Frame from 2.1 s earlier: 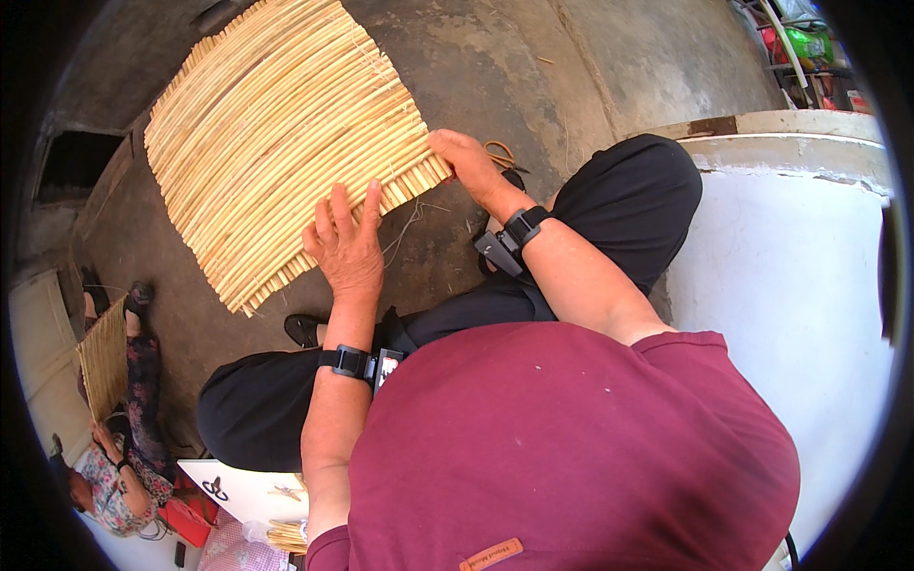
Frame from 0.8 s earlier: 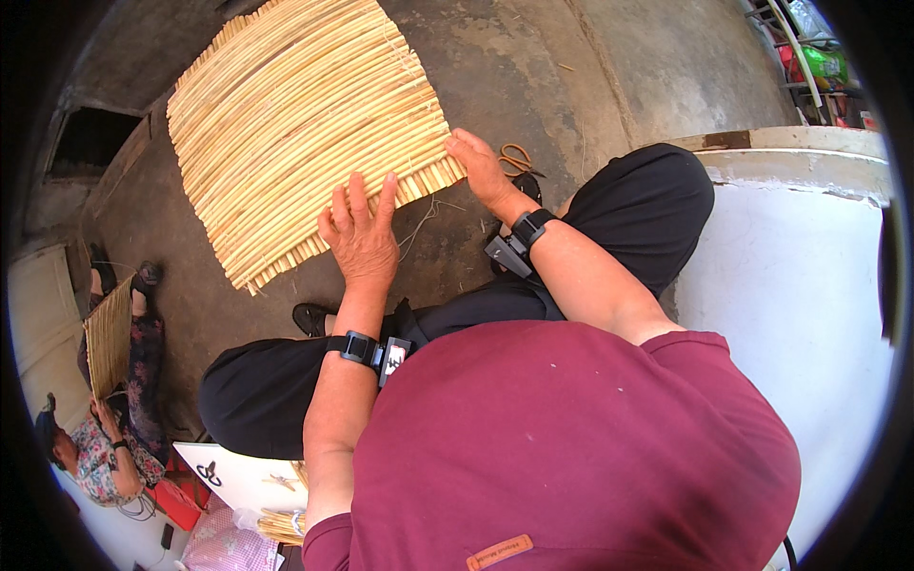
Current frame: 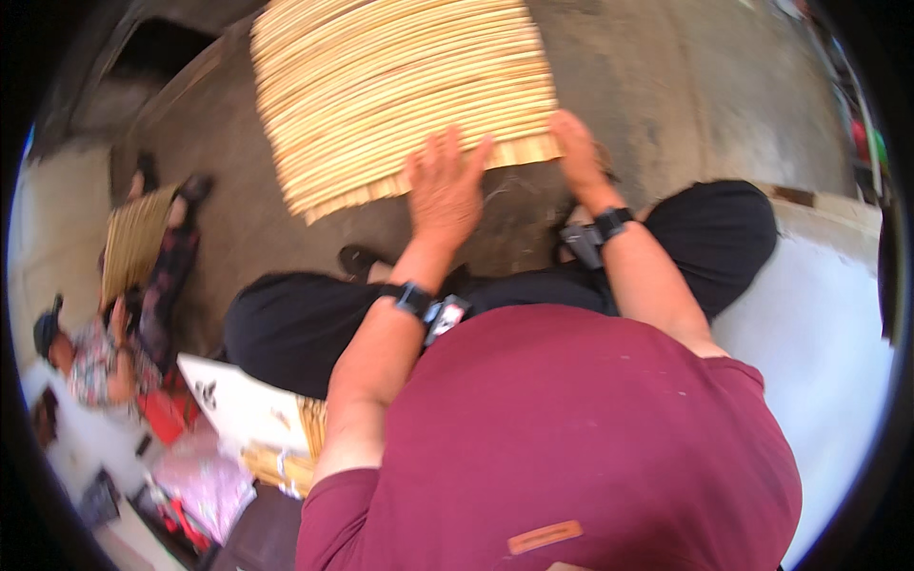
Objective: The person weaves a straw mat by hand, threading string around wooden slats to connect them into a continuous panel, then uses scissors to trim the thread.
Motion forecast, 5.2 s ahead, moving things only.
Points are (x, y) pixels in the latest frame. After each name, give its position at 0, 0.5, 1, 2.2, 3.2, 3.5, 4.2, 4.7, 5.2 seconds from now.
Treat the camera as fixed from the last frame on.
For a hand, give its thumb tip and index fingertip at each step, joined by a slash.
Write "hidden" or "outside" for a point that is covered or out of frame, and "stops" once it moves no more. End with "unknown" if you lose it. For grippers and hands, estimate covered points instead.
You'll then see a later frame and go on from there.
thin white string: (496, 195) (496, 195) (409, 270) (388, 245) (413, 237) (403, 239) (390, 230) (386, 233) (384, 234)
left hand: (465, 174)/(488, 140) (407, 192)/(391, 155) (327, 218)/(334, 217) (346, 210)/(353, 201) (322, 211)/(313, 201) (340, 200)/(328, 194) (330, 211)/(341, 214) (328, 217)/(336, 226) (301, 230)/(302, 222)
right hand: (554, 119)/(544, 124) (563, 146)/(561, 157) (421, 260)/(435, 255) (358, 183)/(375, 183) (399, 198)/(392, 190) (389, 202)/(380, 195) (351, 195)/(359, 176) (353, 201)/(361, 182) (338, 193)/(359, 178)

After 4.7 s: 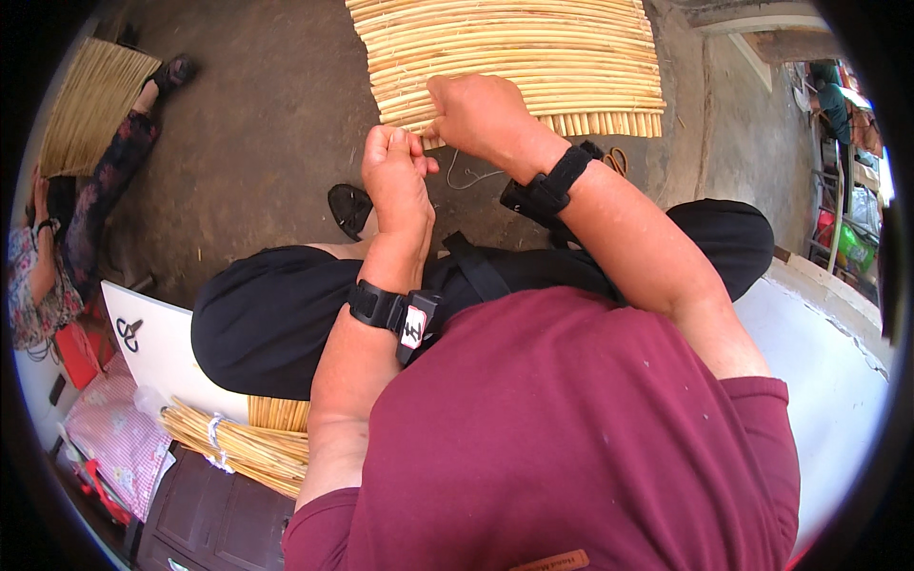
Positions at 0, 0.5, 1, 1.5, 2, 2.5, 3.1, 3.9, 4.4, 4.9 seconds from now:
thin white string: (457, 168) (464, 169) (495, 185) (509, 198) (514, 175) (481, 199) (477, 180) (481, 191) (483, 179) (481, 187)
left hand: (399, 128)/(410, 141) (377, 128)/(377, 119) (467, 154)/(490, 164) (500, 187)/(503, 197) (485, 174)/(498, 185) (460, 150)/(459, 152) (448, 146)/(452, 153) (476, 161)/(478, 161) (474, 162)/(476, 165) (474, 157)/(475, 153)
right hand: (431, 122)/(448, 105) (429, 104)/(453, 100) (506, 105)/(491, 137) (515, 194)/(518, 196) (539, 159)/(531, 171) (489, 164)/(464, 140) (487, 165)/(489, 152) (495, 163)/(495, 159) (491, 166)/(494, 165) (495, 158)/(494, 157)

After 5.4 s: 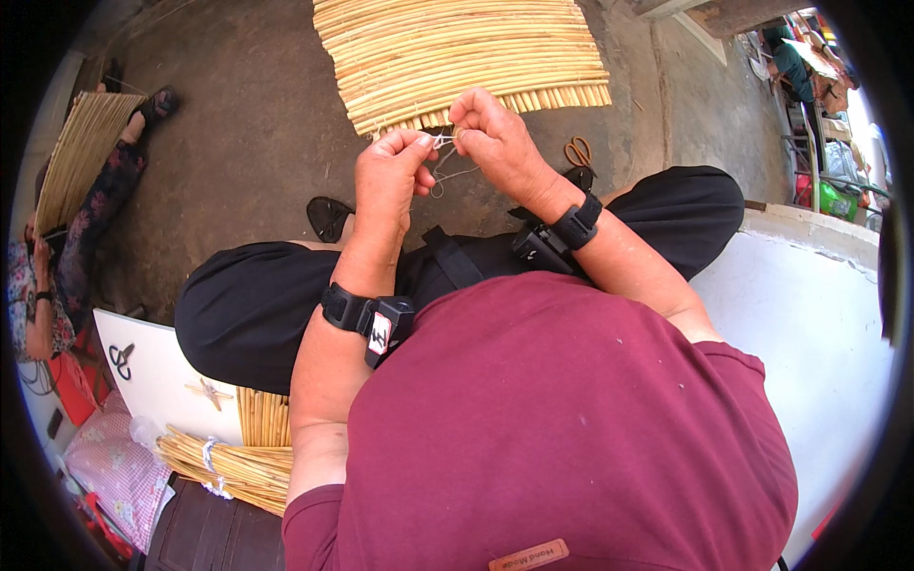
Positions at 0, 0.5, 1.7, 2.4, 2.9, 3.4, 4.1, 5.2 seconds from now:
thin white string: (444, 151) (444, 157) (427, 155) (400, 162) (381, 157) (383, 153) (383, 146) (384, 141)
left hand: (426, 136)/(431, 141) (425, 134)/(432, 142) (407, 138)/(411, 151) (361, 165)/(357, 158) (369, 177)/(379, 155) (374, 172)/(381, 154) (378, 149)/(387, 152) (379, 145)/(375, 146)
right hand: (462, 133)/(455, 119) (451, 147)/(450, 149) (439, 152)/(446, 151) (410, 163)/(411, 167) (397, 150)/(400, 147) (397, 145)/(397, 142) (390, 139)/(386, 135) (396, 135)/(394, 133)

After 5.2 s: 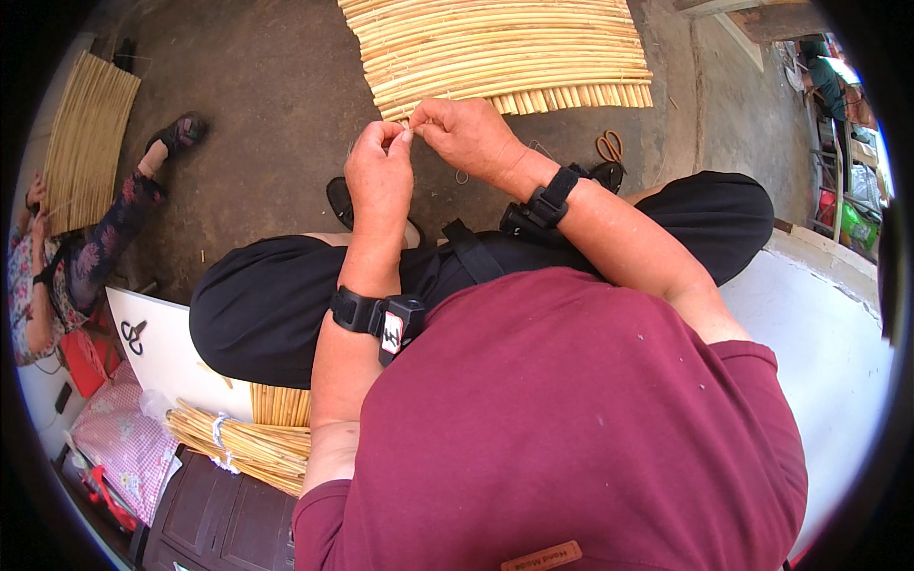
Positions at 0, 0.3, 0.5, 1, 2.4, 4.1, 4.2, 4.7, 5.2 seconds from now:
woven straw mat: (494, 44) (494, 44) (494, 44) (494, 44) (494, 44) (494, 44) (494, 44) (494, 44) (524, 36)
thin white string: (408, 130) (409, 128) (414, 123) (463, 130) (430, 137) (423, 143) (425, 143) (433, 155) (486, 158)
left hand: (403, 133)/(399, 133) (392, 131)/(397, 135) (384, 131)/(389, 135) (381, 129)/(387, 130) (427, 141)/(434, 143) (420, 140)/(425, 149) (419, 140)/(425, 150) (429, 167)/(438, 169) (385, 125)/(385, 127)
right hand: (421, 125)/(420, 121) (425, 114)/(425, 111) (439, 106)/(442, 106) (498, 124)/(507, 128) (439, 130)/(441, 128) (425, 108)/(439, 109) (423, 109)/(439, 109) (440, 85)/(445, 96) (659, 130)/(651, 128)

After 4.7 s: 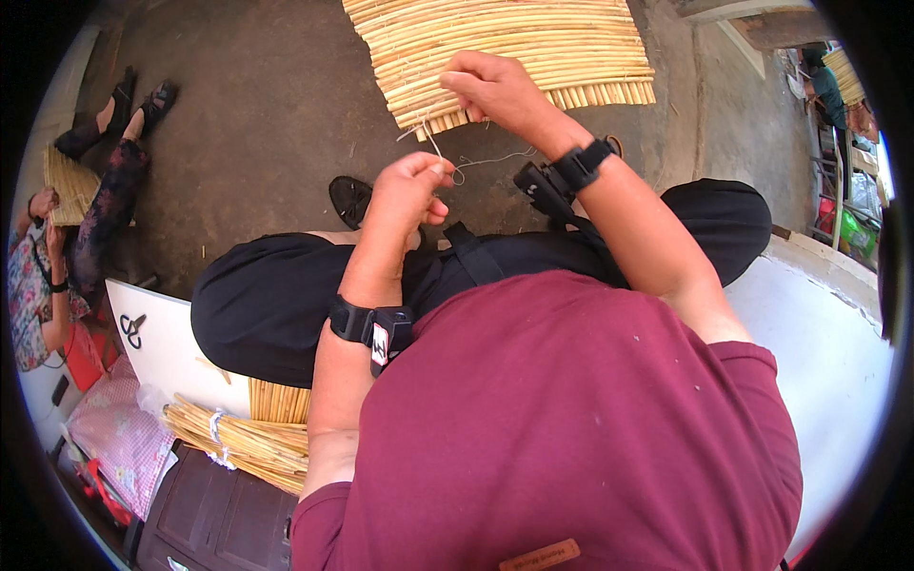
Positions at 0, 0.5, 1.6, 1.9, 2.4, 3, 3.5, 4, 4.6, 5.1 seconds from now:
woven straw mat: (497, 40) (528, 39) outside (483, 20) (490, 31) (484, 21) (512, 38) stops
orange-handled scissors: (614, 146) (614, 146) (614, 146) (614, 146) (614, 146) (614, 146) (612, 148) (603, 150) (586, 143) (634, 128)
thin white string: (440, 153) (492, 157) (517, 148) (516, 142) (504, 137) (496, 141) (464, 174) (548, 120) (502, 179) (495, 153)
left hand: (436, 165)/(444, 168) (394, 122)/(393, 124) (493, 198)/(506, 197) (537, 169)/(529, 162) (529, 152)/(532, 180) (520, 159)/(521, 187) (431, 272)/(445, 241) (402, 117)/(383, 105) (474, 179)/(474, 182) (465, 135)/(455, 137)
right hand: (449, 84)/(454, 95) (663, 136)/(655, 133) (494, 13)/outside (506, 58)/(517, 17) (487, 101)/(509, 27) (487, 101)/(509, 28) (615, 150)/(616, 147) (592, 161)/(595, 153) (584, 150)/(601, 133) (633, 116)/(629, 122)

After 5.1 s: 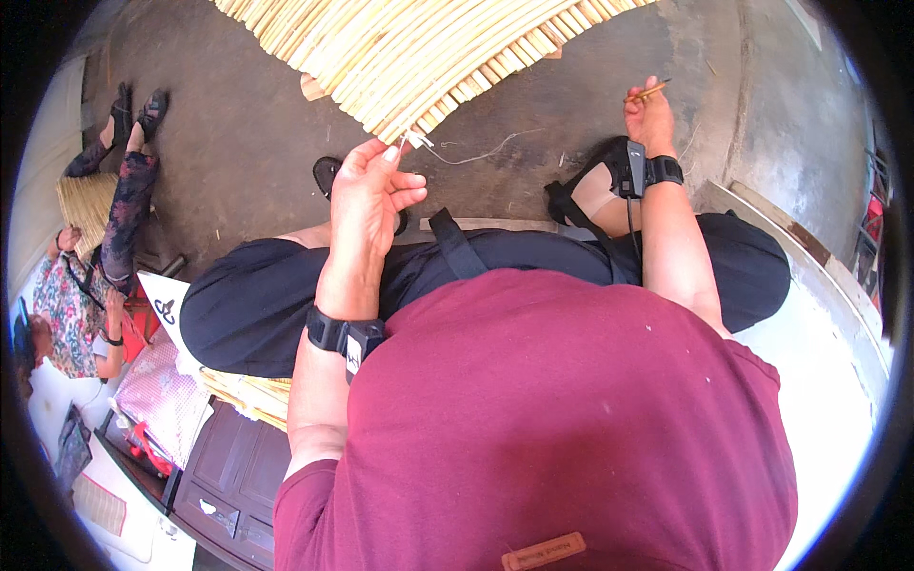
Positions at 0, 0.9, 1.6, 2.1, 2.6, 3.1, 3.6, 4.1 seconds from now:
orange-handled scissors: (646, 93) (461, 181) (448, 163) (447, 165) (505, 165) (486, 180) (458, 186) (446, 176)
thin white string: (436, 154) (432, 178) (432, 164) (432, 176) (431, 177) (429, 166) (407, 152) (407, 151)
left hand: (392, 144)/(393, 139) (386, 131)/(397, 137) (405, 137)/(414, 146) (391, 142)/(400, 147) (401, 137)/(380, 130) (396, 111)/(390, 109) (391, 124)/(386, 123) (397, 128)/(392, 126)
right hand: (647, 78)/(641, 84) (448, 158)/(443, 174) (440, 144)/(430, 158) (433, 151)/(434, 156) (505, 138)/(472, 145) (485, 140)/(452, 159) (442, 158)/(436, 181) (436, 141)/(422, 165)

